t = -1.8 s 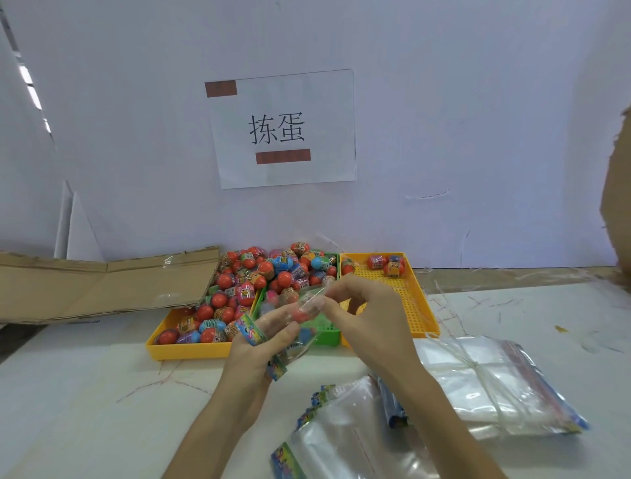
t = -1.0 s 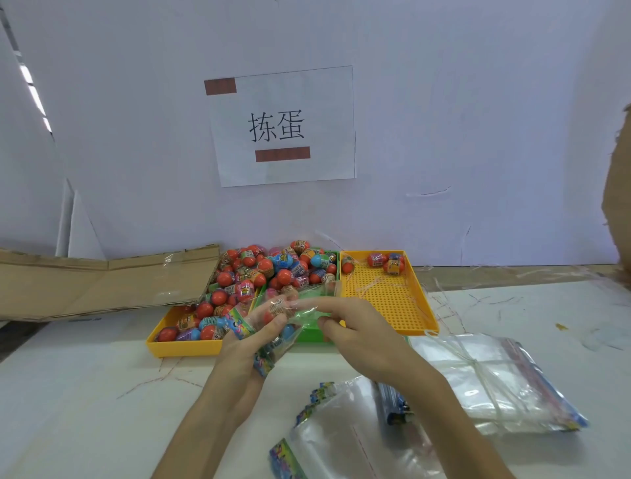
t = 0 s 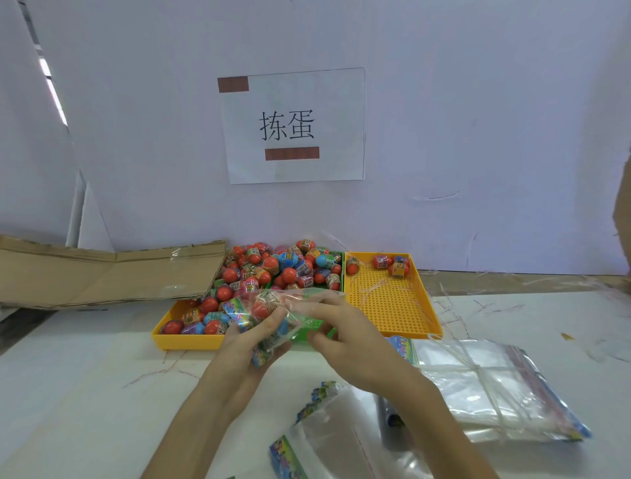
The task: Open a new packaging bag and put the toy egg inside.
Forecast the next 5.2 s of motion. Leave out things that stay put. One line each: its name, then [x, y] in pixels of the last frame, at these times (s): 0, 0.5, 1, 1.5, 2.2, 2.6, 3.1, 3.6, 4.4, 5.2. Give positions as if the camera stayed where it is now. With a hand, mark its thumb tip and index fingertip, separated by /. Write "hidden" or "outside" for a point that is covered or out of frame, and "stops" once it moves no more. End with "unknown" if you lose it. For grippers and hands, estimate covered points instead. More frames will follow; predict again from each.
clear packaging bag with colorful header: [271, 316] [277, 311] [287, 299] [301, 291] [295, 309] [300, 307] [305, 311] [306, 305] [283, 304] [299, 309]
red toy egg with brown label: [262, 309] [267, 308] [269, 300] [284, 297] [277, 321] [286, 325] [290, 327] [294, 329] [272, 328] [284, 337]
blue toy egg: [279, 329] [283, 327] [285, 318] [305, 304] [300, 324] [314, 325] [315, 323] [321, 325] [293, 318] [315, 342]
left hand: [282, 312]/[285, 304] [284, 311]/[292, 300] [279, 309]/[283, 293] [267, 300]/[282, 290] [294, 333]/[296, 322] [303, 321]/[305, 317] [296, 318]/[296, 323] [279, 303]/[297, 300] [253, 297]/[273, 292] [272, 300]/[288, 296]
right hand: [312, 329]/[281, 304] [312, 304]/[308, 307] [314, 294]/[343, 253] [297, 302]/[305, 307] [293, 328]/[296, 316] [299, 330]/[305, 325] [302, 336]/[298, 316] [310, 298]/[316, 308] [291, 318]/[311, 319] [293, 318]/[298, 323]

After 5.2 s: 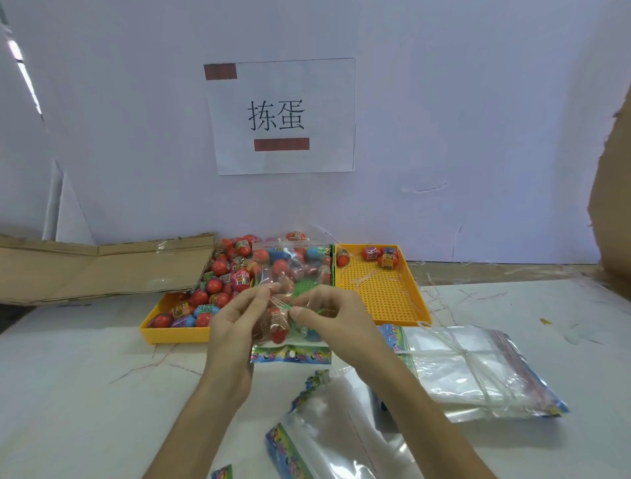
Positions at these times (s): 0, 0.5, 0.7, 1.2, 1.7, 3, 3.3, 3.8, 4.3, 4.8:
clear packaging bag with colorful header: [293, 299] [320, 309] [332, 308] [327, 320] [322, 305] [307, 297] [298, 293] [293, 303] [292, 302] [298, 304]
red toy egg with brown label: [278, 327] [308, 324] [319, 315] [317, 317] [313, 295] [300, 307] [294, 315] [286, 333] [285, 332] [291, 330]
blue toy egg: [310, 331] [332, 332] [339, 326] [329, 341] [317, 322] [320, 312] [313, 308] [308, 324] [311, 322] [314, 319]
left hand: [266, 291]/[282, 286] [307, 312]/[306, 298] [299, 316]/[304, 316] [285, 297]/[294, 293] [280, 304]/[289, 320] [290, 295]/[300, 293] [287, 301]/[295, 298] [294, 312]/[296, 315] [292, 303]/[296, 306] [303, 309]/[304, 296]
right hand: [287, 308]/[292, 312] [343, 267]/[344, 271] [353, 257]/[353, 258] [342, 271]/[344, 278] [348, 266]/[348, 270] [315, 286]/[307, 277] [298, 290]/[306, 279] [295, 300]/[301, 309] [305, 289]/[304, 290] [310, 290]/[315, 290]

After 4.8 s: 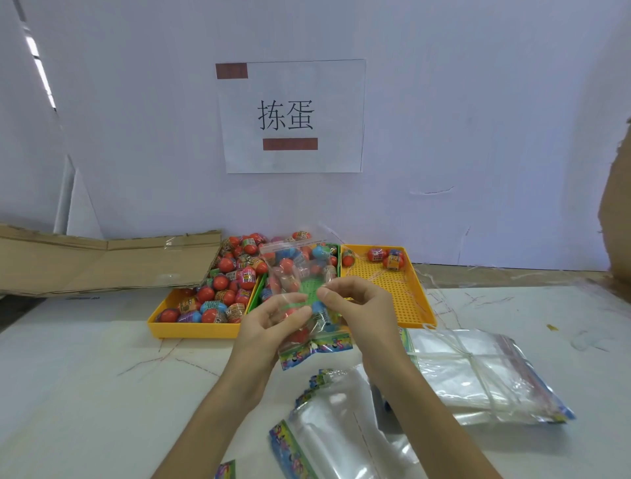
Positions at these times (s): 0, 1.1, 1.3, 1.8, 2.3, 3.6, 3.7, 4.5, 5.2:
clear packaging bag with colorful header: [304, 303] [245, 290] [242, 287] [243, 289] [283, 293] [325, 316] [326, 319] [328, 331] [333, 341]
red toy egg with brown label: [297, 328] [237, 307] [232, 309] [237, 311] [270, 310] [306, 334] [308, 335] [313, 340] [319, 344]
blue toy egg: [319, 318] [263, 297] [259, 295] [265, 296] [297, 305] [334, 339] [336, 341] [340, 348] [350, 360]
red toy egg with orange label: hidden hidden hidden hidden [341, 293] [336, 300] [336, 308] [338, 325] [345, 332]
red toy egg with pink label: hidden hidden hidden [294, 281] [348, 268] [362, 272] [364, 267] [328, 301] [332, 310]
left hand: [309, 308]/[310, 295] [262, 295]/[250, 290] [259, 293]/[247, 290] [263, 294]/[251, 291] [298, 308]/[290, 297] [335, 342]/[327, 318] [336, 343]/[328, 319] [342, 346]/[337, 320] [352, 349]/[349, 326]
right hand: [317, 289]/[321, 290] [337, 273]/[332, 267] [296, 275]/[296, 247] [292, 292]/[278, 280] [331, 278]/[332, 261] [340, 279]/[346, 259] [347, 270]/[349, 253] [327, 293]/[332, 286] [333, 293]/[335, 297]

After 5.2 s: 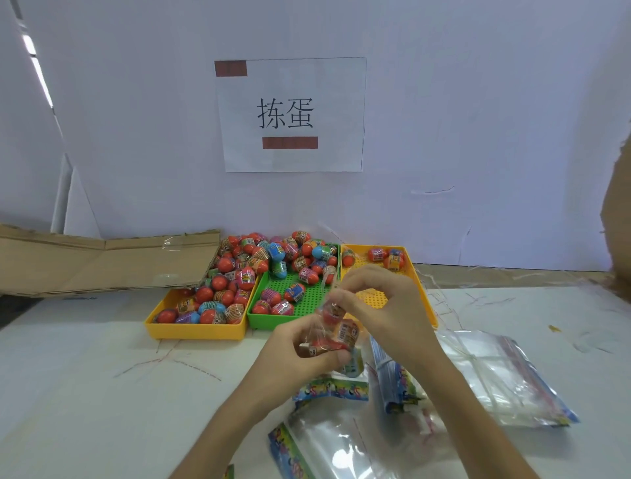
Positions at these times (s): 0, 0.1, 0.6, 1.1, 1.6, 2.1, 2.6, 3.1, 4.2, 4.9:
clear packaging bag with colorful header: [333, 343] [332, 341] [325, 336] [325, 335] [325, 339] [311, 317] [320, 323] [312, 320] [317, 335] [319, 323]
red toy egg with brown label: [319, 346] [316, 344] [310, 345] [310, 348] [314, 356] [302, 345] [314, 348] [303, 343] [312, 359] [307, 348]
blue toy egg: [351, 362] [350, 361] [338, 358] [342, 357] [343, 361] [331, 335] [342, 341] [329, 340] [338, 359] [333, 349]
red toy egg with orange label: [345, 334] [345, 333] [336, 330] [332, 330] [331, 317] [320, 306] [330, 305] [320, 312] [330, 321] [334, 308]
red toy egg with pink label: [332, 311] [334, 307] [322, 308] [316, 308] [313, 321] [295, 310] [306, 311] [297, 309] [300, 327] [303, 313]
left hand: [353, 351]/[350, 328] [353, 349]/[349, 324] [341, 348]/[339, 326] [342, 344]/[338, 321] [349, 347]/[339, 317] [321, 321]/[321, 307] [323, 317]/[324, 306] [302, 306]/[308, 303] [299, 299]/[303, 297] [315, 330]/[313, 297]
right hand: [333, 293]/[336, 298] [340, 283]/[335, 292] [330, 299]/[332, 294] [325, 299]/[320, 289] [319, 319]/[312, 303] [320, 306]/[328, 263] [318, 302]/[316, 296] [322, 290]/[327, 294] [307, 316]/[310, 298] [305, 316]/[321, 285]

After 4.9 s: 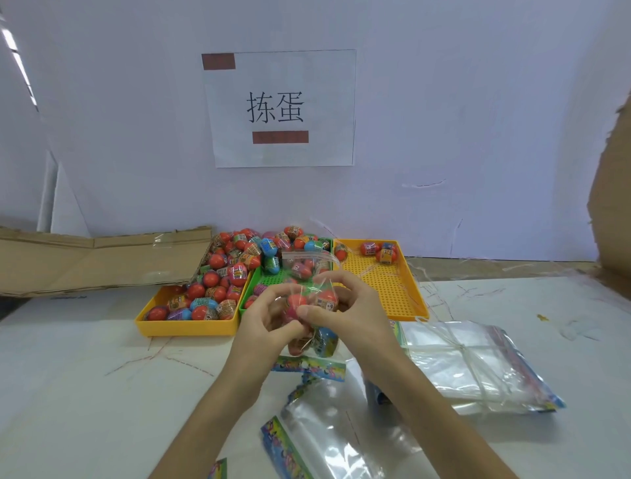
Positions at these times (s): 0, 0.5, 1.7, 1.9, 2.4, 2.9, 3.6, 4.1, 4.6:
clear packaging bag with colorful header: [311, 316] [308, 320] [307, 351] [307, 351] [310, 348] [309, 353] [307, 358] [306, 331] [269, 300]
red toy egg with brown label: [299, 342] [306, 343] [298, 366] [299, 366] [299, 370] [299, 371] [299, 377] [299, 358] [278, 327]
blue toy egg: [324, 342] [329, 332] [321, 364] [322, 364] [323, 364] [321, 365] [320, 368] [324, 350] [299, 310]
red toy egg with orange label: [325, 301] [314, 306] hidden hidden [325, 331] hidden hidden [316, 318] [280, 287]
red toy egg with pink label: [295, 307] [290, 317] [306, 342] [308, 339] [306, 343] [307, 340] [307, 348] [292, 329] [258, 304]
left hand: [307, 324]/[305, 291] [278, 286]/[295, 292] [297, 307]/[314, 294] [299, 306]/[316, 300] [299, 306]/[309, 308] [297, 304]/[311, 295] [303, 307]/[314, 307] [273, 289]/[283, 291] [224, 285]/[232, 285]
right hand: [296, 310]/[312, 279] [326, 285]/[327, 287] [299, 299]/[295, 295] [304, 296]/[301, 297] [357, 260]/[354, 263] [308, 299]/[303, 293] [309, 301]/[303, 299] [323, 268]/[343, 241] [303, 322]/[308, 335]

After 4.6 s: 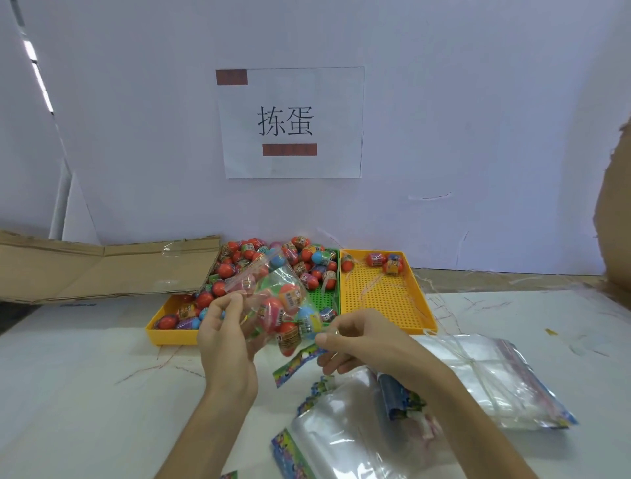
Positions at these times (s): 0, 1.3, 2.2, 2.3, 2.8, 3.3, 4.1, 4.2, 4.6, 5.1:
clear packaging bag with colorful header: [279, 311] [313, 347] [317, 368] [317, 369] [321, 369] [321, 370] [320, 371] [319, 371] [317, 369] [332, 346]
red toy egg with brown label: [288, 338] [308, 372] [311, 388] [311, 389] [314, 388] [315, 390] [314, 390] [312, 390] [311, 390] [329, 368]
blue toy egg: [310, 321] [334, 363] [333, 387] [334, 388] [337, 388] [337, 391] [337, 392] [335, 392] [334, 388] [353, 360]
red toy egg with orange label: [291, 298] [316, 335] hidden hidden hidden hidden hidden hidden hidden [338, 336]
red toy egg with pink label: [268, 314] [294, 344] [309, 353] [309, 354] [311, 355] [311, 355] [310, 357] [309, 357] [308, 355] [317, 338]
left hand: [235, 295]/[244, 295] [263, 302]/[264, 293] [303, 310]/[297, 297] [303, 310]/[297, 298] [303, 316]/[299, 303] [305, 317]/[301, 304] [299, 313]/[297, 312] [295, 312]/[294, 311] [281, 304]/[285, 305] [220, 303]/[229, 300]
right hand: [314, 333]/[318, 347] [323, 299]/[314, 303] [312, 312]/[297, 299] [312, 311]/[299, 299] [316, 312]/[305, 307] [315, 315]/[303, 312] [313, 318]/[303, 314] [314, 316]/[303, 309] [315, 313]/[303, 306] [346, 290]/[334, 284]

